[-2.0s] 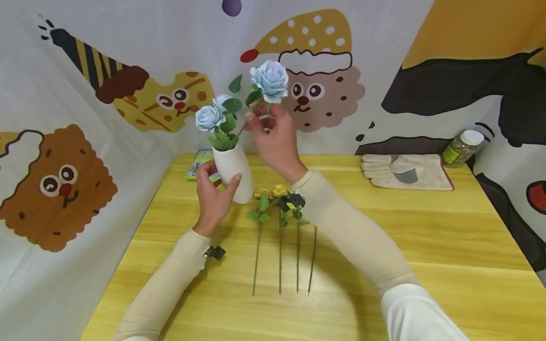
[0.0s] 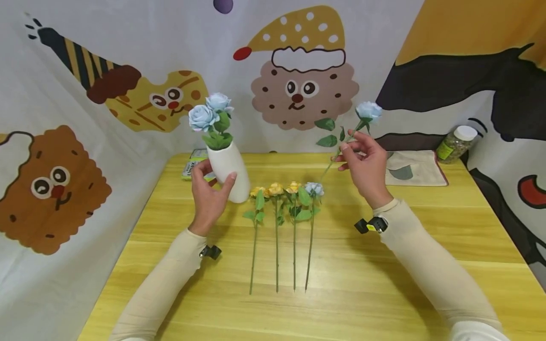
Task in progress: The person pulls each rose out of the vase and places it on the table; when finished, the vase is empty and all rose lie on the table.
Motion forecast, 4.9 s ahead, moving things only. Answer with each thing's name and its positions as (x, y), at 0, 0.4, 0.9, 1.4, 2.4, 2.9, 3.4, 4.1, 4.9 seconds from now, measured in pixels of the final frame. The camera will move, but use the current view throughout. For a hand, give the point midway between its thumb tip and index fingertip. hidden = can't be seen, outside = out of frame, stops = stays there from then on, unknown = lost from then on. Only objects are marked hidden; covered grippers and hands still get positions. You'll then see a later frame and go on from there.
light blue rose: (346, 143) (337, 175) (333, 203) (331, 222) stops
right hand: (346, 138) (342, 165) (338, 193) (335, 207) (336, 205) (324, 196) (307, 178) (272, 150) (227, 129)

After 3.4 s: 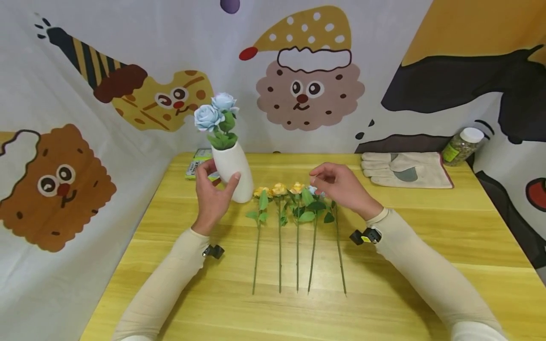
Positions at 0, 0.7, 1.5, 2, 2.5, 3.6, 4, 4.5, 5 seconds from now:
light blue rose: (225, 112) (225, 112) (225, 112) (223, 120) (231, 114) (276, 103) (298, 101) (325, 107) (345, 132)
right hand: (311, 179) (277, 151) (232, 129) (226, 130) (233, 115) (277, 97) (304, 95) (334, 101) (349, 125)

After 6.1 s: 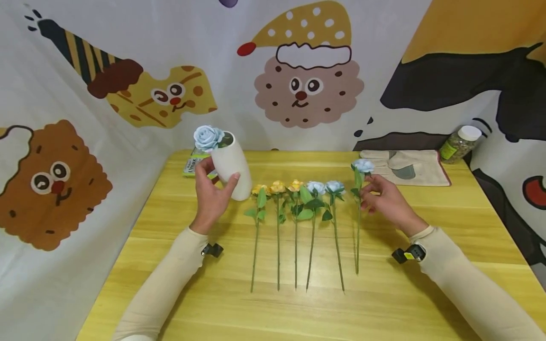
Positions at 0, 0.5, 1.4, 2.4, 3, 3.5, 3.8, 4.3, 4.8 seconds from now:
light blue rose: (359, 200) (355, 221) (354, 191) stops
light blue rose: (210, 139) (210, 139) (210, 139) (210, 139) (210, 139) (210, 139) (210, 139) (208, 133) (210, 128)
right hand: (363, 185) (357, 204) (360, 201) (325, 170) (296, 152) (261, 141) (240, 139) (220, 137) (216, 127)

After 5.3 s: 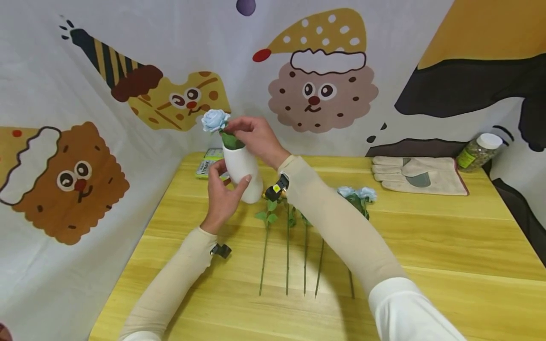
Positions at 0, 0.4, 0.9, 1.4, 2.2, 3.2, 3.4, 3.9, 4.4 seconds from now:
light blue rose: (223, 131) (224, 129) (233, 122) (246, 110) (304, 97) (376, 136) (381, 156) (384, 192) (393, 213)
right hand: (229, 130) (224, 130) (234, 116) (248, 102) (319, 82) (380, 127) (384, 147) (391, 177) (401, 198)

